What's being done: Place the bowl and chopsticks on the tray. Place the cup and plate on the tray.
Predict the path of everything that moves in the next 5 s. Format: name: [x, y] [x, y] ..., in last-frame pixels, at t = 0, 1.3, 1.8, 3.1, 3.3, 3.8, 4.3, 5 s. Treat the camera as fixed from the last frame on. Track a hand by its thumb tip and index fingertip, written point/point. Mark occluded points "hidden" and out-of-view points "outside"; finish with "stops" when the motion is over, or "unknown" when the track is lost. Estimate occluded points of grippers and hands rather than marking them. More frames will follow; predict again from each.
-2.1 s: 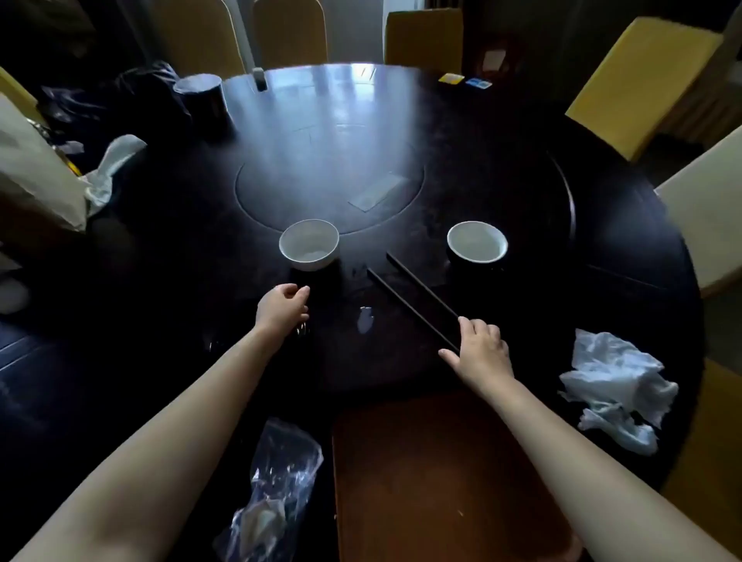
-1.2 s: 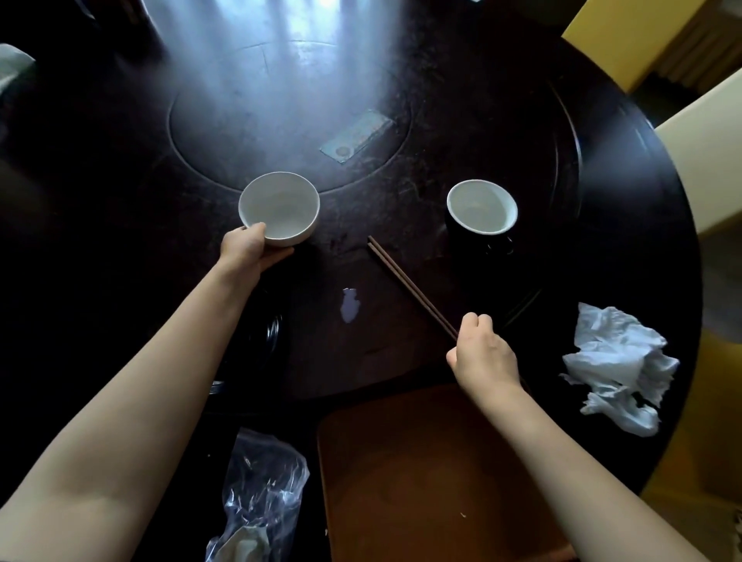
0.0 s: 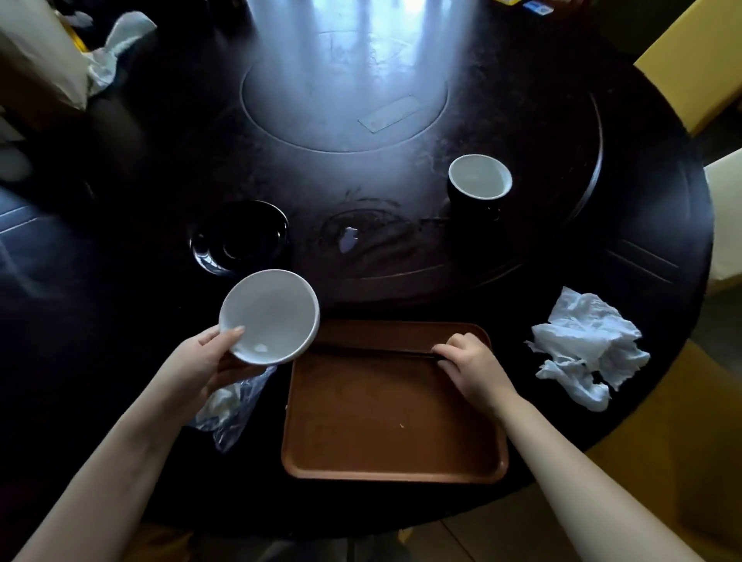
white bowl: [269, 316] [335, 377] [400, 371] [449, 353] stops
pair of dark chopsticks: [383, 351] [377, 329] [384, 329] stops
black cup with white interior: [479, 187] [479, 187] [479, 187] [479, 187] [479, 187] [480, 187] [476, 195] [433, 256]
black saucer: [239, 236] [239, 236] [239, 236] [239, 236] [240, 235] [241, 235] [243, 233] [325, 342]
left hand: [244, 327]/[257, 328] [312, 386]/[320, 376] [376, 377]/[376, 362] [234, 263]/[238, 275] [237, 264]/[235, 267] [239, 271]/[230, 268] [238, 269]/[223, 265] [291, 370]/[289, 360]
right hand: [443, 368]/[436, 353] [416, 339]/[422, 325] [433, 381]/[427, 403] [479, 302]/[493, 296] [479, 246]/[501, 240] [477, 201]/[474, 225] [477, 216]/[467, 234] [458, 295]/[455, 317]

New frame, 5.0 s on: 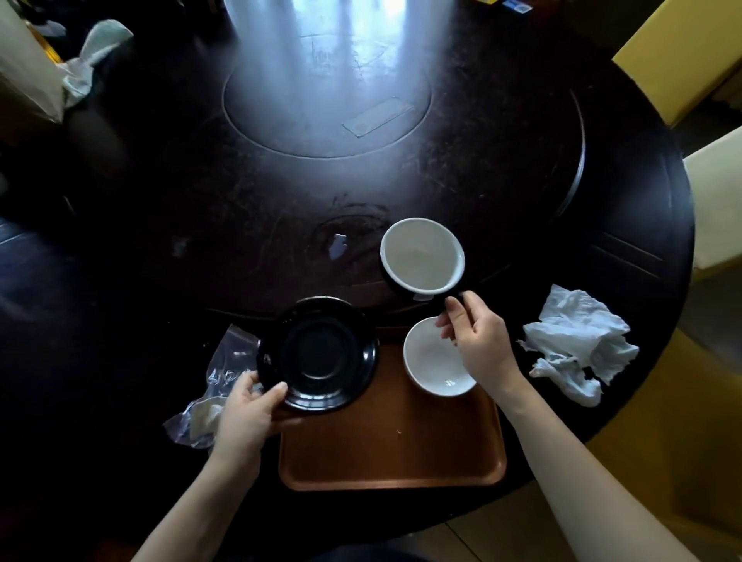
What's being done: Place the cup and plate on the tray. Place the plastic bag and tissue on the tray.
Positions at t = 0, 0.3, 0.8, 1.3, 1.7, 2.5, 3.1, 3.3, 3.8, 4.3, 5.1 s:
black cup with white interior: [422, 262] [399, 307] [369, 360] [347, 373] [344, 373] stops
black saucer: [318, 353] [342, 393] [347, 389] [343, 395] [342, 397] stops
clear plastic bag: [216, 388] [216, 388] [216, 388] [216, 388] [216, 388] [216, 388] [232, 381] [232, 383] [357, 466] [464, 458] [488, 442]
left hand: [285, 383]/[282, 372] [311, 423]/[305, 412] [322, 404]/[308, 393] [314, 410]/[304, 389] [316, 414]/[298, 389] [309, 424]/[293, 400] [235, 425]/[227, 387] [217, 409]/[228, 391] [326, 478]/[337, 464] [441, 457]/[435, 436] [432, 442]/[428, 435]
right hand: [449, 299]/[447, 321] [434, 347]/[427, 362] [403, 393]/[407, 410] [380, 397]/[388, 414] [380, 388]/[383, 387] [384, 391]/[391, 380] [423, 430]/[426, 426] [443, 431]/[444, 427] [487, 428]/[486, 421] [466, 446]/[460, 420] [512, 412]/[510, 392]

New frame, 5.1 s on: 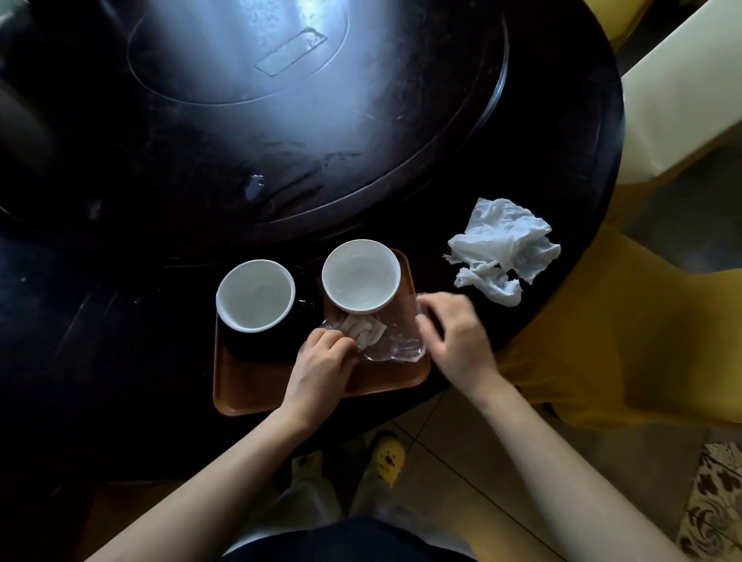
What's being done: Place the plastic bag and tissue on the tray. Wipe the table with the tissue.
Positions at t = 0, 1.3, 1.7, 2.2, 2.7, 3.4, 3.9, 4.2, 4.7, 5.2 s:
clear plastic bag: [379, 334] [378, 335] [352, 341] [364, 343] stops
larger crumpled white tissue: [504, 238] [481, 259] [384, 310] [353, 335] [348, 365] [360, 359] [373, 358] stops
smaller crumpled white tissue: [488, 284] [471, 285] [385, 346] [355, 360] [339, 334] [305, 318] [340, 287] [329, 286] [308, 268] [263, 165]
left hand: [355, 355]/[353, 351] [339, 361]/[345, 355] [328, 357]/[330, 339] [342, 374]/[341, 355] [321, 346]/[329, 334] [288, 299]/[300, 294] [301, 276]/[320, 269] [311, 281]/[318, 263] [291, 259]/[296, 252] [222, 172]/[230, 166]
right hand: [422, 314]/[422, 298] [498, 285]/[488, 278] [405, 344]/[398, 327] [367, 362]/[364, 327] [375, 363]/[379, 341] [367, 354]/[377, 325] [378, 283]/[369, 268] [346, 277]/[335, 268] [325, 240]/[314, 244] [277, 167]/[274, 163]

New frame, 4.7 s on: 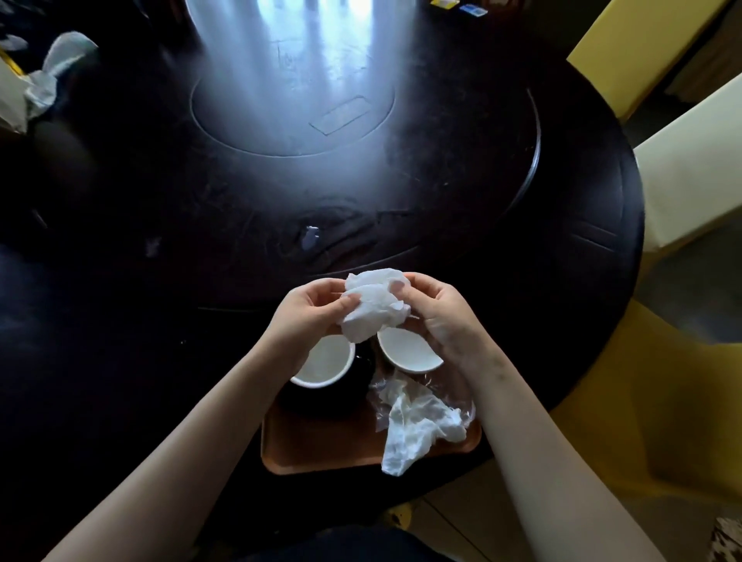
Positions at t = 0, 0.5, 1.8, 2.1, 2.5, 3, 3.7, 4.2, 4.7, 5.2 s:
smaller crumpled white tissue: [374, 302] [330, 205] [305, 179] [269, 206] [329, 202] [326, 204] [338, 221] [293, 240] [364, 237] [266, 261]
left hand: [358, 292]/[364, 286] [289, 204]/[296, 199] [246, 217]/[235, 198] [245, 217]/[234, 197] [248, 220]/[236, 198] [245, 220]/[235, 197] [226, 233]/[212, 208] stops
right hand: [391, 277]/[380, 280] [338, 204]/[336, 200] [313, 184]/[306, 183] [283, 217]/[269, 209] [346, 211]/[331, 204] [328, 219]/[324, 219] [351, 225]/[342, 224] [298, 247]/[291, 247] [380, 238]/[368, 237] [286, 261]/[273, 270]

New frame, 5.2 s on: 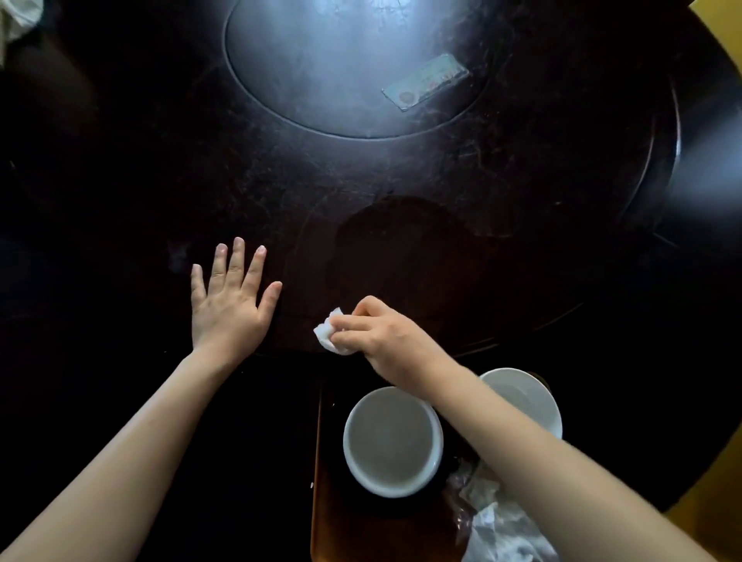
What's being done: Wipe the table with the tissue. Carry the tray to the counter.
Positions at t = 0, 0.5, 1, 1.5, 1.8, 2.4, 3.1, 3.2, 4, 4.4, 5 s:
smaller crumpled white tissue: [332, 333] [381, 178] [298, 316] [445, 206] [487, 256] [396, 331] [441, 369] [451, 385] [424, 535] [431, 540] [431, 540]
left hand: [276, 283]/[255, 244] [275, 285]/[252, 244] [271, 283]/[254, 244] [272, 282]/[253, 245] [272, 282]/[253, 245] [270, 282]/[254, 244] [283, 325]/[261, 283] [283, 340]/[261, 298] [286, 358]/[262, 312] [294, 429]/[279, 386] [322, 482]/[310, 456]
right hand: [359, 335]/[341, 346] [391, 186]/[376, 180] [320, 313]/[304, 318] [456, 218]/[442, 216] [500, 274]/[483, 264] [409, 342]/[395, 343] [451, 374]/[444, 365] [461, 392]/[456, 381] [450, 557]/[442, 546] [503, 548]/[497, 526] [558, 472]/[570, 472]

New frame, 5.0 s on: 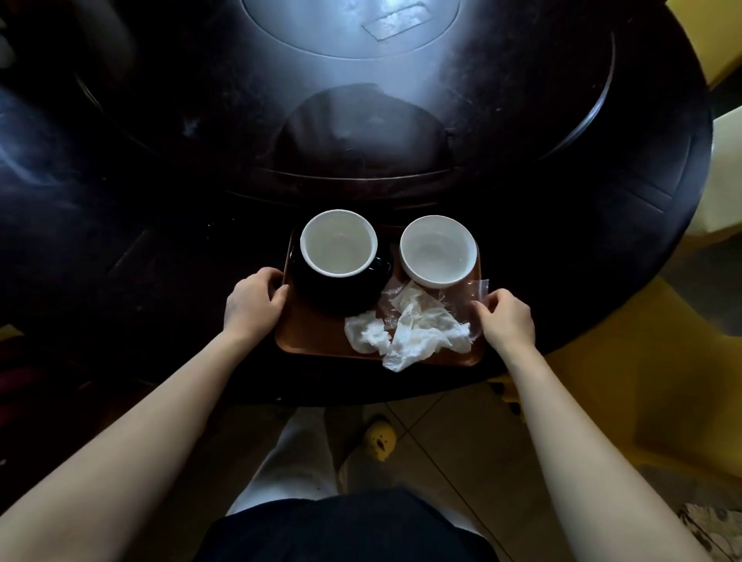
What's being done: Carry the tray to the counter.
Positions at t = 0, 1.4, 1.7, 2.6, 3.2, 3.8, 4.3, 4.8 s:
white bowl: [438, 250] [429, 281] [423, 297] [424, 319] [431, 286] [433, 246] [470, 274] [685, 525]
pair of dark chopsticks: hidden [383, 249] [380, 262] [383, 278] [380, 247] [373, 208] [406, 226] [592, 406]
black cup with white interior: [340, 253] [329, 258] [322, 264] [323, 278] [313, 248] [299, 216] [326, 223] [473, 373]
black saucer: [340, 280] [324, 285] [317, 291] [317, 306] [310, 280] [296, 254] [316, 263] [432, 408]
clear plastic bag: [432, 305] [405, 337] [394, 350] [382, 368] [389, 346] [395, 314] [417, 341] [537, 549]
larger crumpled white tissue: [424, 331] [386, 359] [370, 374] [359, 392] [365, 377] [371, 353] [390, 387] outside
smaller crumpled white tissue: [366, 333] [335, 343] [319, 351] [311, 365] [309, 350] [304, 329] [318, 349] [405, 515]
brown tray: [381, 295] [364, 310] [355, 322] [353, 341] [349, 318] [345, 289] [365, 310] [480, 487]
left hand: [286, 286]/[279, 274] [277, 274]/[269, 275] [271, 273]/[261, 277] [271, 274]/[262, 283] [264, 247]/[274, 266] [245, 204]/[272, 222] [268, 217]/[286, 234] [378, 320]/[402, 332]
right hand: [476, 300]/[487, 305] [450, 347]/[466, 368] [431, 366]/[444, 389] [444, 372]/[439, 388] [463, 354]/[446, 363] [474, 285]/[445, 310] [493, 318]/[475, 345] outside

